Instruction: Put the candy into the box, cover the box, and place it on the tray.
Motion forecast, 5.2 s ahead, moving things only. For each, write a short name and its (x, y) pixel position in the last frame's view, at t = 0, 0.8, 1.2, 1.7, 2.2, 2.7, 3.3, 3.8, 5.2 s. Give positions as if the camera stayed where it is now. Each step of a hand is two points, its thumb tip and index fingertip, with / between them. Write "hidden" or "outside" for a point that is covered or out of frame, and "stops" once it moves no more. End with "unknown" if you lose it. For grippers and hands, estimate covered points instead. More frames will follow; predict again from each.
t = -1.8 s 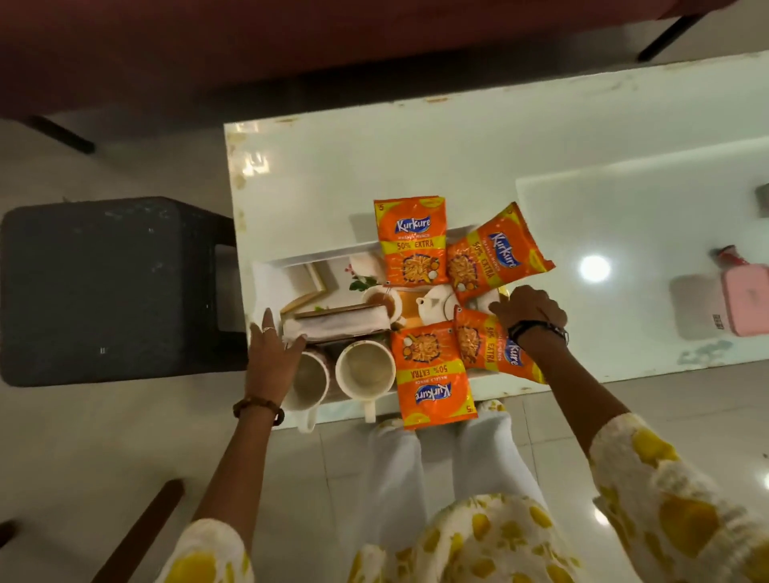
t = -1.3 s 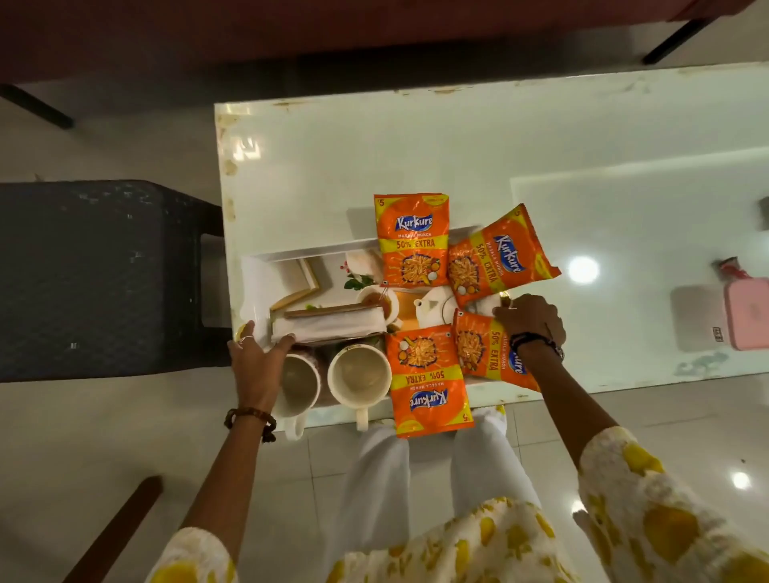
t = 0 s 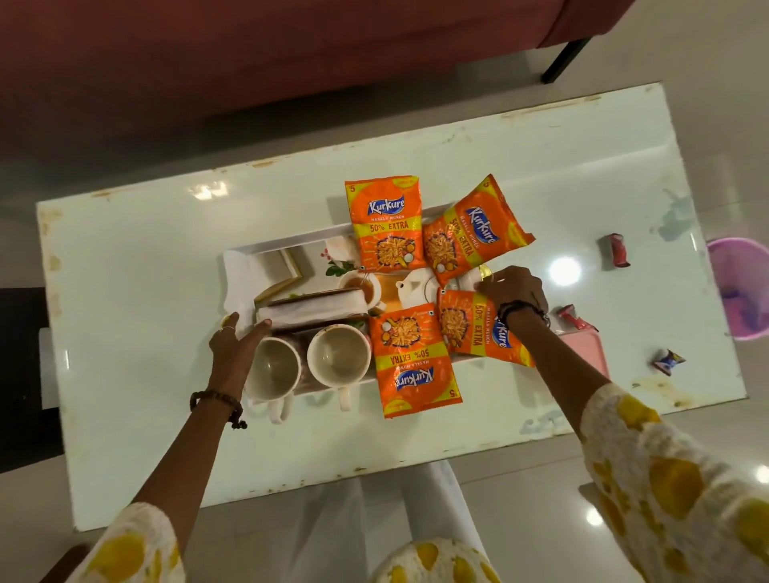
clear plastic box: (579, 358) (563, 362) (547, 412) (448, 369) (468, 415) (532, 401) (613, 307) (629, 338) (596, 339)
pink box lid: (583, 356) (571, 360) (571, 418) (564, 387) (535, 388) (558, 393) stops
red wrapped candy: (576, 319) (576, 319) (576, 319) (576, 319) (576, 319) (586, 316) (663, 298) (654, 324) (620, 324)
blue wrapped candy: (668, 361) (668, 361) (668, 361) (668, 361) (668, 361) (668, 361) (668, 362) (667, 363) (621, 352)
left hand: (269, 319)/(238, 314) (527, 387)/(541, 388) (544, 386)/(554, 380) (421, 348)/(470, 356) (467, 417)/(504, 406) (548, 390)/(571, 391) (614, 274)/(667, 294) (658, 304)/(667, 322) (609, 312)/(632, 324)
right hand: (476, 276)/(493, 277) (544, 381)/(592, 341) (530, 425)/(595, 373) (547, 378)/(593, 352) (551, 388)/(573, 376) (596, 327)/(595, 324) (692, 313)/(688, 284) (669, 365)/(676, 363) (625, 239)/(623, 261)

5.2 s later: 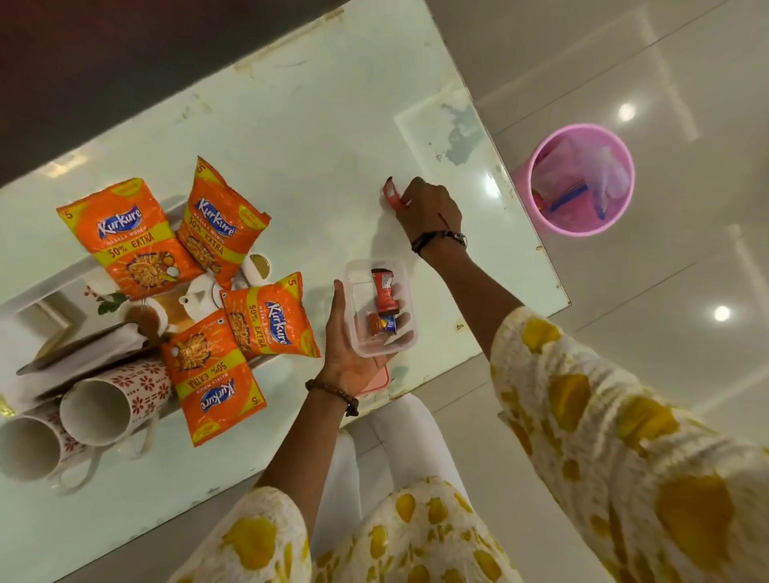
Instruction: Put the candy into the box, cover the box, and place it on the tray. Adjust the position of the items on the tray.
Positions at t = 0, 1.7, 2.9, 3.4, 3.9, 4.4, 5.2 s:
clear plastic box: (380, 307) (350, 397) (363, 317) (367, 350) (225, 356) outside (74, 314)
pink box lid: (373, 377) (332, 347) (356, 321) (359, 354) (204, 366) outside (63, 313)
red wrapped candy: (384, 290) (348, 393) hidden hidden hidden hidden hidden
red wrapped candy: (393, 196) (333, 405) hidden hidden hidden hidden hidden
blue wrapped candy: (384, 322) (352, 422) hidden hidden hidden hidden hidden
left hand: (351, 288)/(400, 284) (310, 376)/(350, 391) (304, 299)/(354, 288) (343, 360)/(345, 316) (130, 418)/(162, 370) outside (6, 329)/(7, 321)
right hand: (395, 184)/(412, 206) (342, 363)/(349, 352) (383, 389)/(348, 353) (325, 300)/(357, 272) (214, 287)/(225, 334) outside (76, 303)/(77, 290)

